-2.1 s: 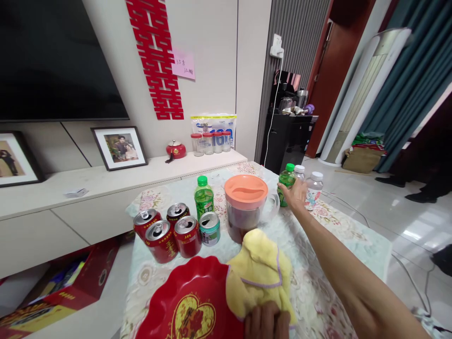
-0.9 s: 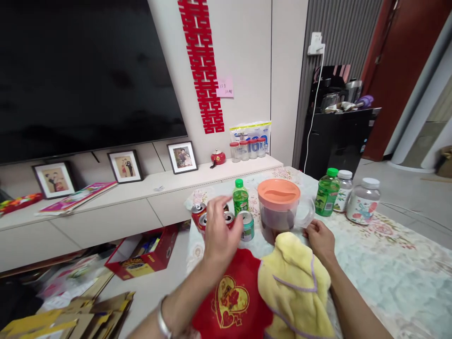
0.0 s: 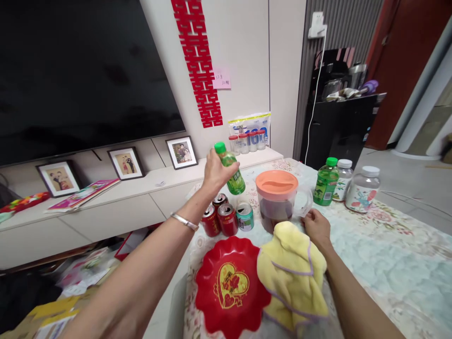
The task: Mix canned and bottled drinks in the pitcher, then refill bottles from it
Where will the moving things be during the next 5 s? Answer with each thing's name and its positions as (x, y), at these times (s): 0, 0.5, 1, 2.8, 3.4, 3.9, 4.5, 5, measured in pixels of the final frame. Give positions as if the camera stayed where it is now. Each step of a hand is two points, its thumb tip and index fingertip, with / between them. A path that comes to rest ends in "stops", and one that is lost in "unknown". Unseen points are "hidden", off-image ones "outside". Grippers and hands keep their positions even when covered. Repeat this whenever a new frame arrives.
green plastic bottle: (232, 223) (225, 254) (228, 255) (222, 257) (228, 256) stops
green bottle cap: (226, 199) (217, 220) (223, 227) hidden (251, 212) (336, 272) (323, 309) (299, 295)
yellow cloth with purple trim: (293, 274) (293, 274) (293, 274) (293, 274) (293, 274) (293, 274) (293, 274) (301, 255)
right hand: (300, 210)/(301, 213) (301, 209)/(302, 211) (327, 197)/(327, 204) (217, 233)/(215, 230) (249, 219)/(236, 207) (332, 273)/(333, 268) (320, 312)/(310, 299) (297, 300)/(292, 292)

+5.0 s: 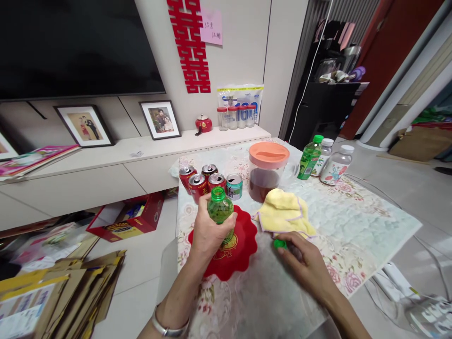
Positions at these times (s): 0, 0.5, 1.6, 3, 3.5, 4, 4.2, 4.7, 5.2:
green bottle cap: (280, 244) (260, 273) stops
clear pitcher with orange lid: (267, 169) (267, 169) (267, 169) (278, 167) (272, 182) (265, 199) (259, 201) (255, 199) (251, 199)
yellow cloth with purple trim: (285, 215) (293, 245) stops
right hand: (279, 246)/(275, 242) (272, 275)/(263, 267) (301, 179)/(302, 174) (314, 130)/(330, 152) unknown

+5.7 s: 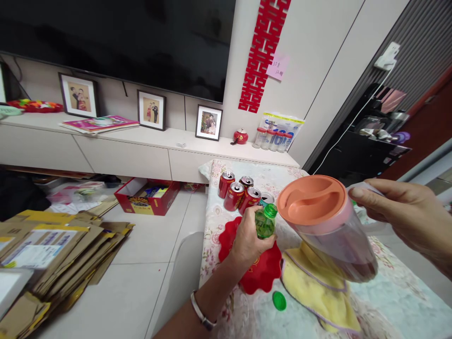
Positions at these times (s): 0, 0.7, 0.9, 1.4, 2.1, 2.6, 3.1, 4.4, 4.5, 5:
clear pitcher with orange lid: (325, 226) (326, 223) (326, 223) (326, 221) (326, 220) (326, 220) (326, 219) (330, 219) stops
right hand: (346, 191)/(354, 206) (343, 190)/(355, 204) (343, 187)/(356, 203) (342, 185)/(352, 201) (341, 184)/(352, 199) (340, 182)/(348, 197) (338, 182)/(349, 198) (340, 183)/(349, 194) stops

